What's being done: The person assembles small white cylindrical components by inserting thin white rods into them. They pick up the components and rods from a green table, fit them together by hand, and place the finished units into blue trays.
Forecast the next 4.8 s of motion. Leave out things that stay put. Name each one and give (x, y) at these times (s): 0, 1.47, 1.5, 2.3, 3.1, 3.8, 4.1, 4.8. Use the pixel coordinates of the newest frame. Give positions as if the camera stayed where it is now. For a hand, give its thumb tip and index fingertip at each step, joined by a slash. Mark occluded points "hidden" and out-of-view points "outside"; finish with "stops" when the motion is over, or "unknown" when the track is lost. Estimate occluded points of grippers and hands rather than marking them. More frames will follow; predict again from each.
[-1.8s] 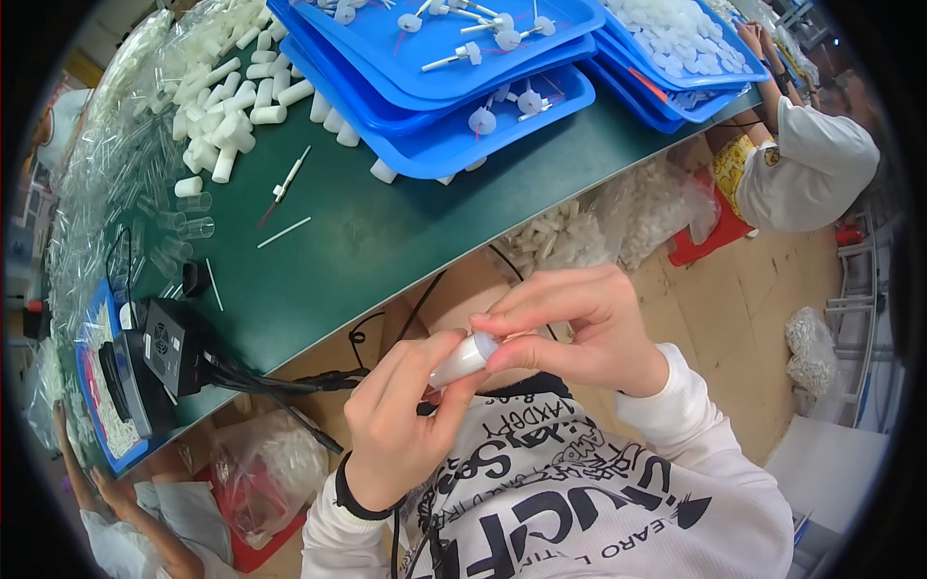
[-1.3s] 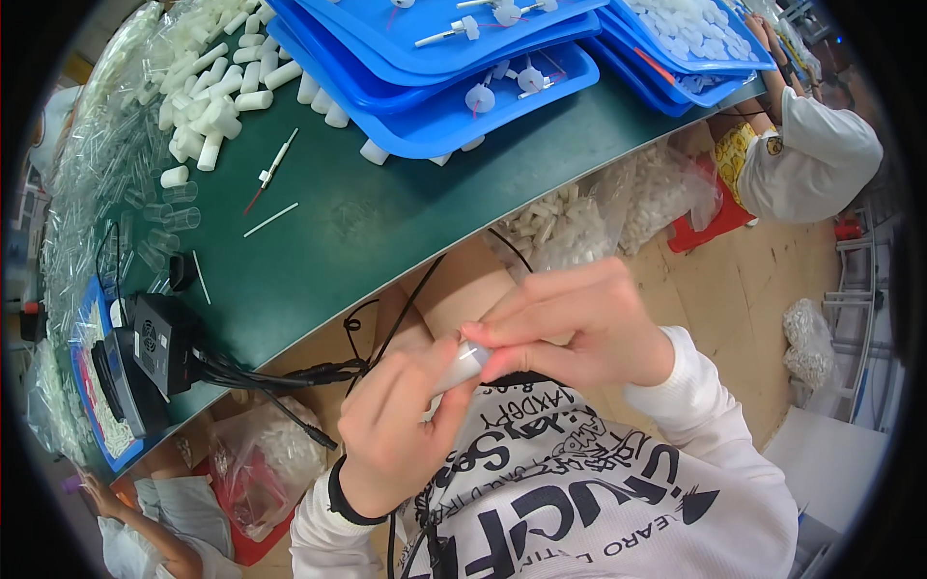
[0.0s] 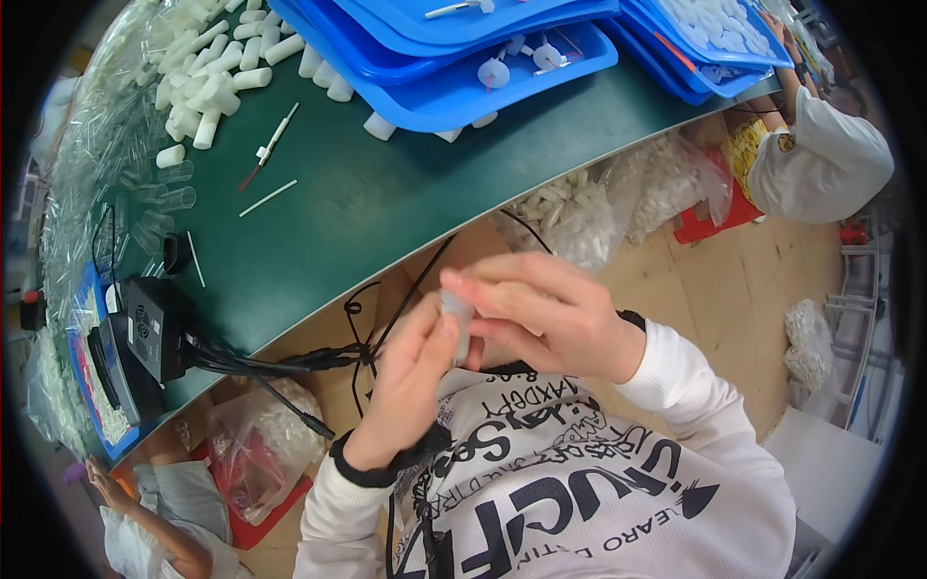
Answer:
white cylinder assembly with cap and red wire: (456, 321) (442, 308) (441, 307) (414, 301) (420, 304) (415, 313) (423, 325) (508, 337)
left hand: (446, 314)/(484, 307) (411, 302)/(450, 277) (409, 301)/(449, 276) (399, 293)/(419, 299) (406, 307)/(421, 286) (402, 308)/(412, 299) (439, 333)/(405, 299) (488, 374)/(486, 369)
right hand: (487, 320)/(467, 267) (432, 320)/(454, 326) (432, 321)/(451, 325) (440, 279)/(416, 348) (446, 292)/(418, 349) (445, 303)/(390, 348) (548, 280)/(507, 282) (535, 317)/(507, 305)

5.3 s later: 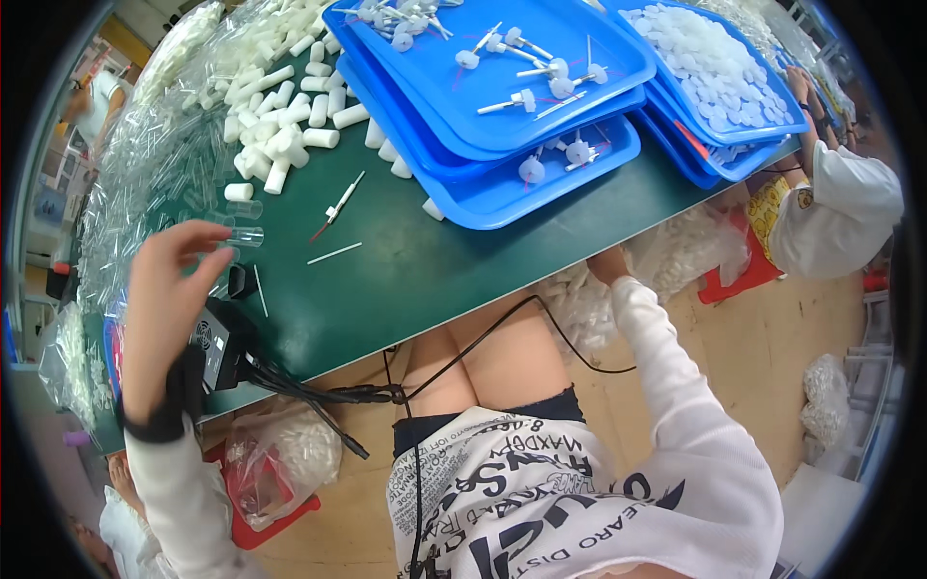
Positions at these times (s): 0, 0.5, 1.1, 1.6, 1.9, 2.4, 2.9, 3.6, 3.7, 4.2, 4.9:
white foam cylinder: hidden hidden (258, 137) (379, 434) (375, 392) (442, 395) (457, 399) (475, 401) (474, 392) (485, 381) (492, 390)
clear plastic tube: (245, 236) hidden hidden hidden hidden (381, 430) (388, 450) (405, 426) (408, 415) (444, 401) (470, 395)
round cap with white rod and wires: hidden hidden hidden hidden hidden (532, 347) (526, 376) (506, 397) (506, 385) (526, 366) (522, 377)
left hand: (222, 253)/(222, 234) (254, 166)/(231, 168) (234, 144)/(218, 131) (383, 456)/(325, 449) (359, 411)/(325, 420) (439, 423)/(375, 416) (453, 418)/(398, 437) (470, 412)/(424, 415) (460, 400)/(420, 400) (469, 405)/(457, 377) (471, 405)/(468, 381)
right hand: (587, 250)/(588, 240) (584, 299)/(583, 290) (518, 24)/(501, 13) (493, 83)/(465, 75) (444, 47)/(416, 41) (550, 363)/(571, 313) (527, 402)/(554, 359) (495, 423)/(505, 388) (508, 402)/(514, 348) (514, 391)/(504, 352) (513, 394)/(502, 374)

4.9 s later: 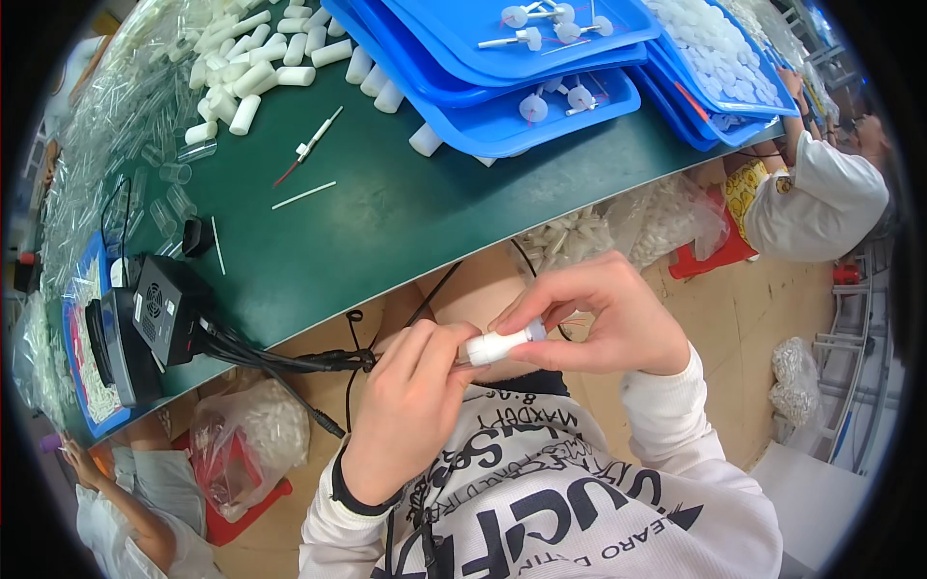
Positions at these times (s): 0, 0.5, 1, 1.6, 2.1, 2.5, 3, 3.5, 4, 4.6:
white foam cylinder: (497, 346) (475, 370) (478, 383) (454, 313) (464, 313) (466, 316) (456, 315) (474, 314) (463, 318) (466, 306)
clear plastic tube: (463, 355) (469, 373) (472, 386) (455, 315) (467, 316) (468, 318) (458, 317) (475, 316) (463, 320) (468, 310)
round cap with white rod and wires: (535, 330) (503, 354) (505, 375) (441, 289) (443, 293) (446, 298) (446, 296) (463, 292) (458, 293) (452, 276)
left hand: (469, 365)/(467, 336) (489, 388)/(476, 343) (489, 394)/(488, 356) (434, 310)/(449, 287) (435, 306)/(458, 290) (435, 308)/(455, 288) (428, 305)/(447, 292) (457, 324)/(455, 294) (446, 321)/(452, 305) (452, 294)/(459, 296)
right hand: (523, 351)/(511, 326) (518, 368)/(506, 335) (517, 383)/(518, 361) (534, 298)/(523, 294) (457, 332)/(459, 345) (455, 333)/(475, 341) (450, 324)/(433, 355) (488, 313)/(468, 363) (480, 316)/(445, 370) (491, 285)/(478, 349)

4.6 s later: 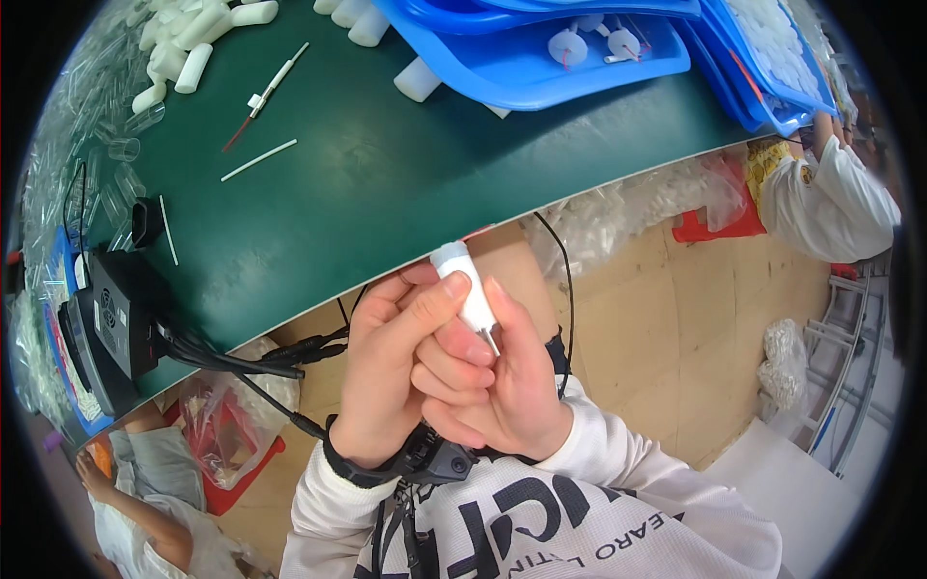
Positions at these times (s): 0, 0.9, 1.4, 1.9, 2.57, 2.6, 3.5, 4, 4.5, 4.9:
white foam cylinder: (466, 294) (496, 362) (590, 230) hidden hidden hidden hidden hidden hidden hidden
clear plastic tube: (469, 300) (489, 365) (588, 232) hidden hidden hidden hidden hidden hidden hidden
round cap with white rod and wires: (449, 256) (548, 343) (607, 223) hidden hidden hidden hidden hidden hidden hidden
white foam cylinder: (193, 68) (193, 68) (193, 68) (193, 68) (160, 69) (150, 65) (455, 288) (492, 332) (515, 366) (506, 373)
clear plastic tube: hidden hidden (121, 106) (142, 121) hidden hidden (340, 388) (368, 420) (385, 452) (387, 435)
round cap with white rod and wires: hidden hidden outside outside outside outside hidden (674, 286) (592, 340) (562, 369)
left hand: (450, 281)/(457, 278) (490, 386)/(442, 378) (446, 454)/(428, 380) (135, 141)/(136, 112) (167, 79)/(145, 71) (154, 81)/(134, 73) (433, 326)/(363, 333) (482, 361)/(397, 378) (498, 391)/(413, 411) (487, 383)/(418, 408)
right hand: (498, 268)/(480, 351) (529, 372)/(562, 328) (607, 229)/(609, 214) (571, 174)/(583, 166) (746, 20)/(716, 15) outside unknown

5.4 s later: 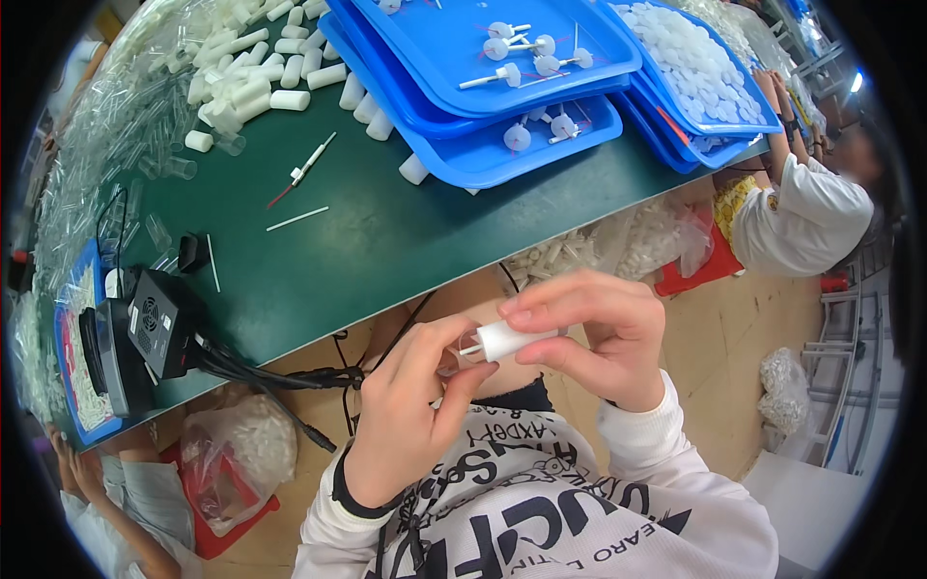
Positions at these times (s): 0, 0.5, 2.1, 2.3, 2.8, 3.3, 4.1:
white foam cylinder: (511, 337) (529, 342) (469, 385) (470, 381) (458, 354) (445, 327) (451, 344)
clear plastic tube: (453, 358) (477, 360) (465, 386) (468, 381) (459, 355) (447, 326) (451, 334)
round cap with white rod and wires: (553, 326) (565, 328) (495, 372) (490, 370) (460, 329) (433, 311) (442, 330)
left hand: (482, 361)/(472, 322) (485, 375)/(478, 335) (481, 391)/(490, 377) (479, 387)/(487, 378) (458, 340)/(476, 331) (428, 317)/(447, 311) (420, 328)/(451, 317)
right hand: (520, 353)/(524, 325) (537, 349)/(535, 328) (524, 372)/(524, 328) (503, 376)/(498, 352) (520, 321)/(510, 294) (447, 341)/(437, 356) (440, 342)/(443, 352)

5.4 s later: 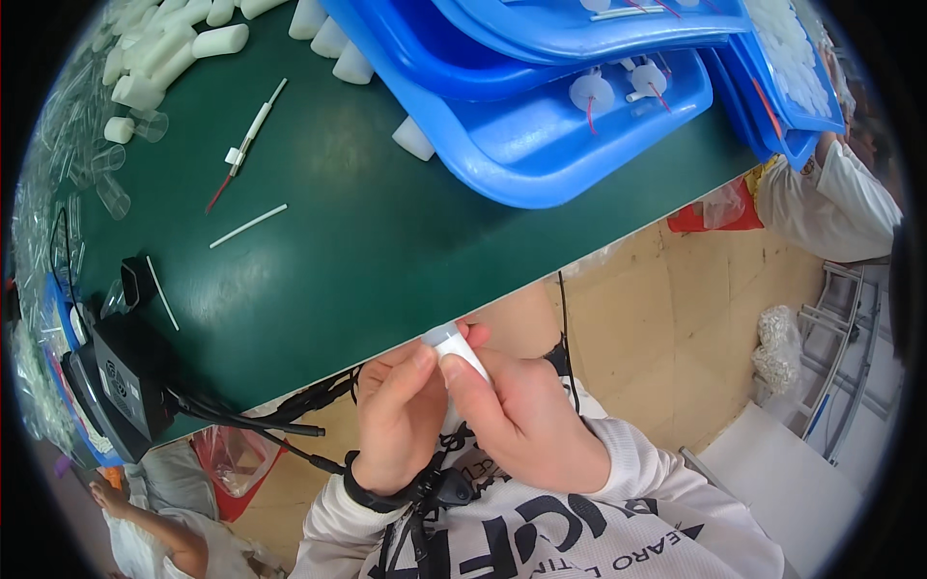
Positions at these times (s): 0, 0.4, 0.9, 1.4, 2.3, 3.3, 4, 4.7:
white foam cylinder: (462, 360) (448, 371) (449, 366) (450, 361) (453, 333) (493, 383) hidden hidden
clear plastic tube: (463, 363) (450, 375) (450, 370) (451, 365) (454, 336) (487, 384) hidden hidden
round cap with white rod and wires: (442, 334) (436, 335) (441, 336) (442, 335) (440, 317) (527, 371) hidden hidden
clear plastic tube: hidden hidden hidden hidden hidden hidden (113, 208) (82, 96)
left hand: (422, 355)/(455, 322) (415, 351)/(452, 348) (415, 350)/(446, 334) (415, 350)/(447, 322) (428, 340)/(440, 295) (493, 395)/(455, 393) (116, 175)/(94, 194) (99, 86)/(83, 88)
right hand: (453, 367)/(458, 391) (456, 353)/(441, 420) (452, 356)/(446, 406) (450, 364)/(424, 385) (450, 352)/(439, 340) (536, 385)/(517, 360) (568, 168)/(585, 150) (782, 171)/(769, 150)

